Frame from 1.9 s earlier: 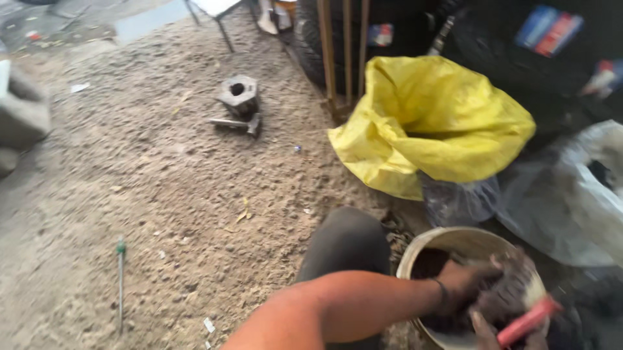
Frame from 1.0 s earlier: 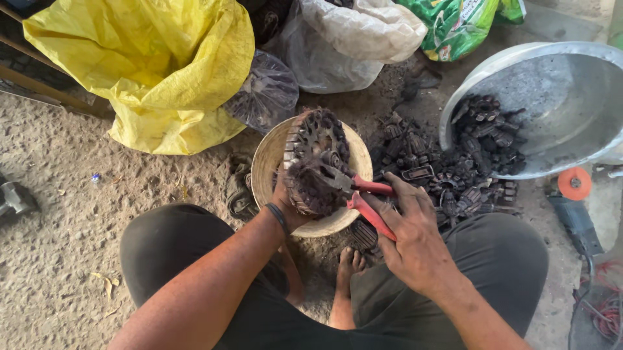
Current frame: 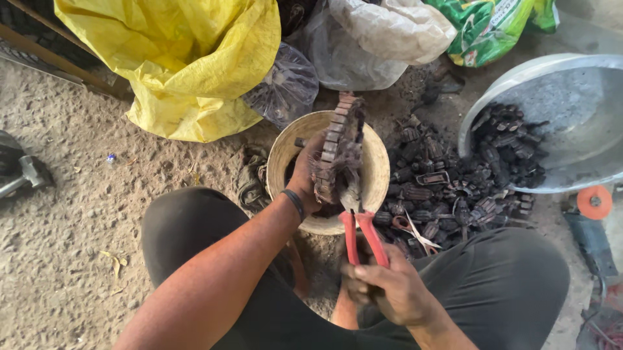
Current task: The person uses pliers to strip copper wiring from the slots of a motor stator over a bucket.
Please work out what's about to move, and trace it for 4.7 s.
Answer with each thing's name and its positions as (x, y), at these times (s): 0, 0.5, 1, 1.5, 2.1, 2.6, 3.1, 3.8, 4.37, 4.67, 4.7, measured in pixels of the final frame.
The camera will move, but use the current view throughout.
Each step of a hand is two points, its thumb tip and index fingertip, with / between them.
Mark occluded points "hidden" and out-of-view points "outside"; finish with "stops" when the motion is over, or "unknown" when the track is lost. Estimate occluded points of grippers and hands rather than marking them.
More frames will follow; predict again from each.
round slotted motor stator: (339, 151) (372, 149) (351, 128) (346, 160) (346, 154) (336, 138) (332, 137) (323, 137) (328, 133) (335, 135) (336, 135)
red-handled pliers: (356, 219) (375, 252) (346, 224) (381, 217) (360, 231) (372, 244) (376, 224) (367, 237) (362, 219) (364, 213) (364, 213)
left hand: (327, 132)/(347, 136) (360, 128)/(368, 113) (333, 109)/(335, 96) (335, 143)/(344, 143) (335, 137)/(348, 119) (326, 130)/(303, 98) (324, 131)/(290, 106) (304, 125)/(304, 101) (315, 127)/(299, 89) (315, 128)/(305, 88) (314, 128)/(304, 88)
right hand: (357, 272)/(340, 249) (393, 327)/(355, 313) (337, 280)/(319, 264) (382, 238)/(384, 211) (349, 265)/(359, 246) (363, 282)/(370, 246) (365, 258)/(374, 243) (372, 291)/(354, 256) (362, 281)/(353, 228) (355, 272)/(347, 220) (351, 271)/(346, 219)

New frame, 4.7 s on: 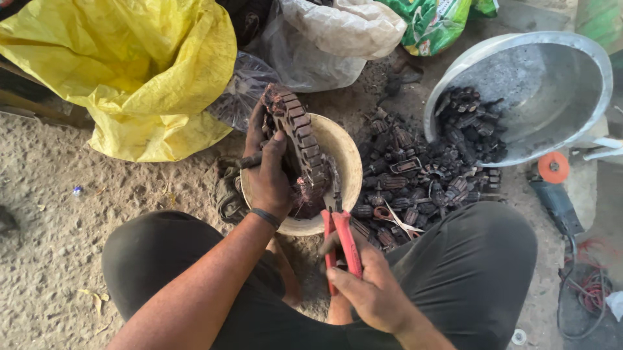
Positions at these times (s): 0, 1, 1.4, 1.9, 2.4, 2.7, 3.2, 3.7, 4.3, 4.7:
round slotted motor stator: (300, 143) (295, 149) (293, 154) (290, 153) (302, 150) (307, 152) (313, 156) (298, 164) (289, 155) (286, 153)
red-handled pliers: (337, 216) (346, 163) (352, 156) (326, 213) (331, 232) (335, 225) (350, 219) (380, 194) (364, 198) (371, 208)
left hand: (276, 138)/(263, 100) (280, 130)/(298, 140) (288, 134)/(308, 152) (275, 135)/(292, 129) (287, 138)/(288, 102) (291, 138)/(292, 103) (305, 134)/(291, 107) (298, 147)/(275, 123) (276, 137)/(289, 130) (271, 137)/(295, 143)
right hand: (330, 275)/(321, 224) (365, 186)/(370, 159) (374, 172)/(381, 140) (332, 264)/(325, 214) (343, 295)/(325, 248) (347, 277)/(336, 210) (354, 252)/(357, 220) (402, 219)/(403, 189) (393, 218)/(398, 190) (407, 218)/(407, 195)

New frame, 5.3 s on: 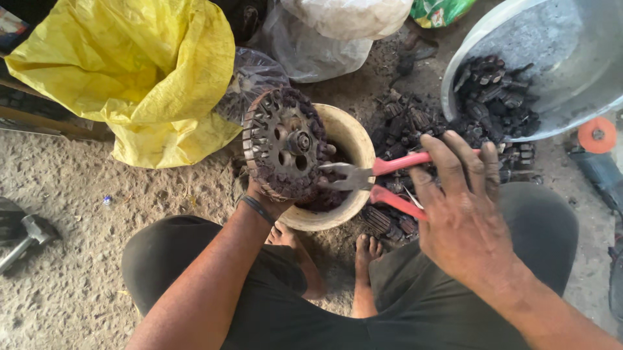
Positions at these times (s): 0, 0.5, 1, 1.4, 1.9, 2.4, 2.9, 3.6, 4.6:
round slotted motor stator: (283, 143) (309, 156) (314, 166) (316, 167) (312, 164) (322, 167) (325, 168) (317, 154) (315, 159)
red-handled pliers: (375, 179) (358, 177) (365, 184) (337, 232) (343, 219) (372, 186) (347, 231) (338, 233) (379, 208)
left hand: (262, 123)/(302, 111) (285, 144)/(319, 147) (299, 147)/(323, 160) (296, 149)/(329, 162) (306, 146)/(320, 157) (310, 149)/(324, 157) (307, 150)/(319, 153) (305, 138)/(324, 146) (295, 144)/(307, 148)
right hand: (425, 207)/(417, 165) (415, 195)/(405, 156) (398, 218)/(406, 192) (338, 258)/(339, 279) (340, 257)/(340, 246) (392, 216)/(386, 185) (340, 266)/(346, 273) (360, 266)/(359, 290) (391, 242)/(386, 210)

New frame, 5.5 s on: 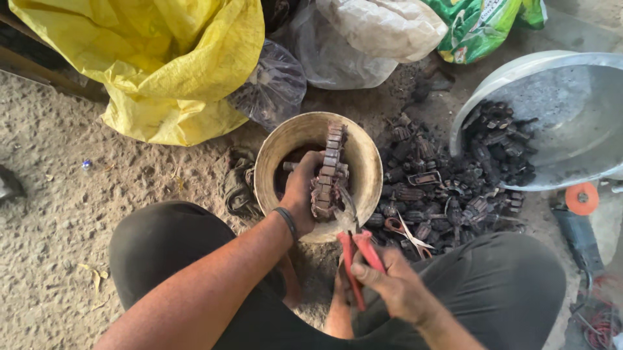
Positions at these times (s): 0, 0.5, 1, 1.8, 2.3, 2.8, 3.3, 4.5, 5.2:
round slotted motor stator: (330, 172) (343, 157) (312, 147) (332, 160) (336, 164) (345, 167) (344, 158) (307, 136) (320, 146)
red-handled pliers: (354, 238) (328, 245) (333, 229) (358, 239) (412, 215) (394, 212) (371, 230) (369, 211) (392, 226)
left hand: (328, 148)/(342, 163) (332, 168)/(331, 154) (288, 135)/(299, 132) (319, 142)/(342, 155) (325, 147)/(339, 154) (334, 151)/(344, 162) (327, 141)/(342, 150) (289, 122)/(315, 131) (305, 132)/(318, 136)
right hand: (353, 266)/(338, 255) (341, 285)/(310, 252) (323, 259)/(320, 263) (350, 273)/(343, 264) (422, 240)/(421, 215) (404, 242)/(397, 213) (357, 253)/(364, 253) (378, 243)/(375, 221) (417, 252)/(412, 229)

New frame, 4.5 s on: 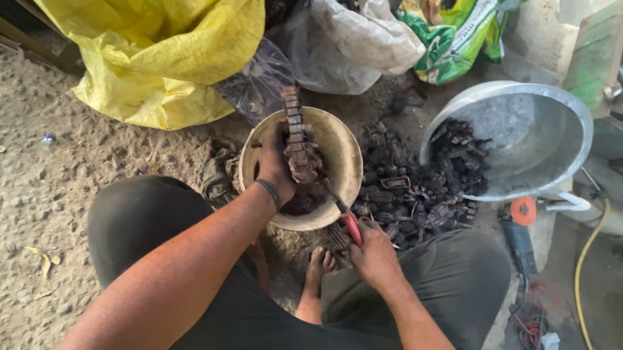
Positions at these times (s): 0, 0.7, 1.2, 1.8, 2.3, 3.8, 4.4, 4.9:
round slotted motor stator: (297, 136) (308, 147) (313, 150) (319, 156) (304, 123) (320, 152) (317, 145) (322, 135)
red-handled pliers: (347, 215) (367, 230) (365, 198) (351, 220) (315, 206) (362, 208) (339, 231) (318, 228)
left hand: (281, 121)/(305, 133) (296, 132)/(307, 138) (302, 133)/(314, 143) (313, 142)/(322, 152) (284, 113)/(301, 116) (308, 135)/(317, 141) (308, 130)/(319, 124) (290, 120)/(342, 129)
right hand: (353, 245)/(351, 224) (388, 255)/(385, 234) (374, 227)/(371, 200) (351, 244)/(344, 233) (307, 224)/(286, 236) (373, 242)/(366, 214) (347, 256)/(337, 265) (334, 258)/(322, 278)

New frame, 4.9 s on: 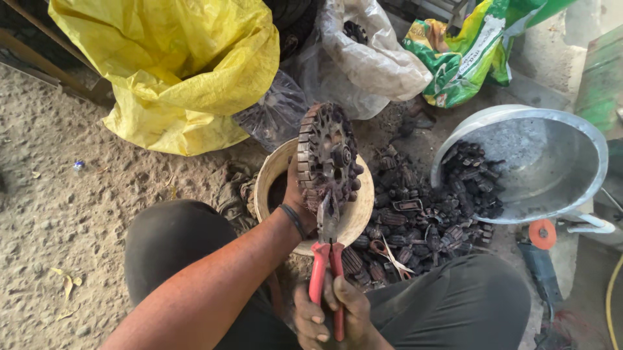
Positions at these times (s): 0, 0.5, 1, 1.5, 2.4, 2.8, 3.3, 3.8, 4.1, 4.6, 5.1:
round slotted motor stator: (328, 157) (308, 157) (321, 170) (332, 185) (342, 162) (348, 162) (339, 158) (334, 157) stops
red-handled pliers: (327, 249) (321, 242) (364, 221) (373, 233) (339, 264) (331, 268) (347, 246) (351, 248) (348, 246) (351, 246) (347, 271)
left hand: (297, 145)/(347, 152) (286, 145)/(309, 148) (306, 154)/(332, 166) (317, 172)/(321, 184) (330, 143)/(348, 149) (330, 143)/(366, 162) (334, 150)/(299, 120) (339, 157)/(297, 118) (340, 157)/(296, 118) (344, 158)/(308, 115) (340, 161)/(307, 116)
right hand: (344, 278)/(332, 299) (306, 272)/(300, 273) (372, 258)/(366, 224) (383, 256)/(391, 248) (353, 348)/(325, 320) outside/(315, 310) (345, 286)/(331, 266) (364, 297)/(341, 268) (351, 283)/(344, 261) (341, 271)/(344, 267) (348, 302)/(341, 289)

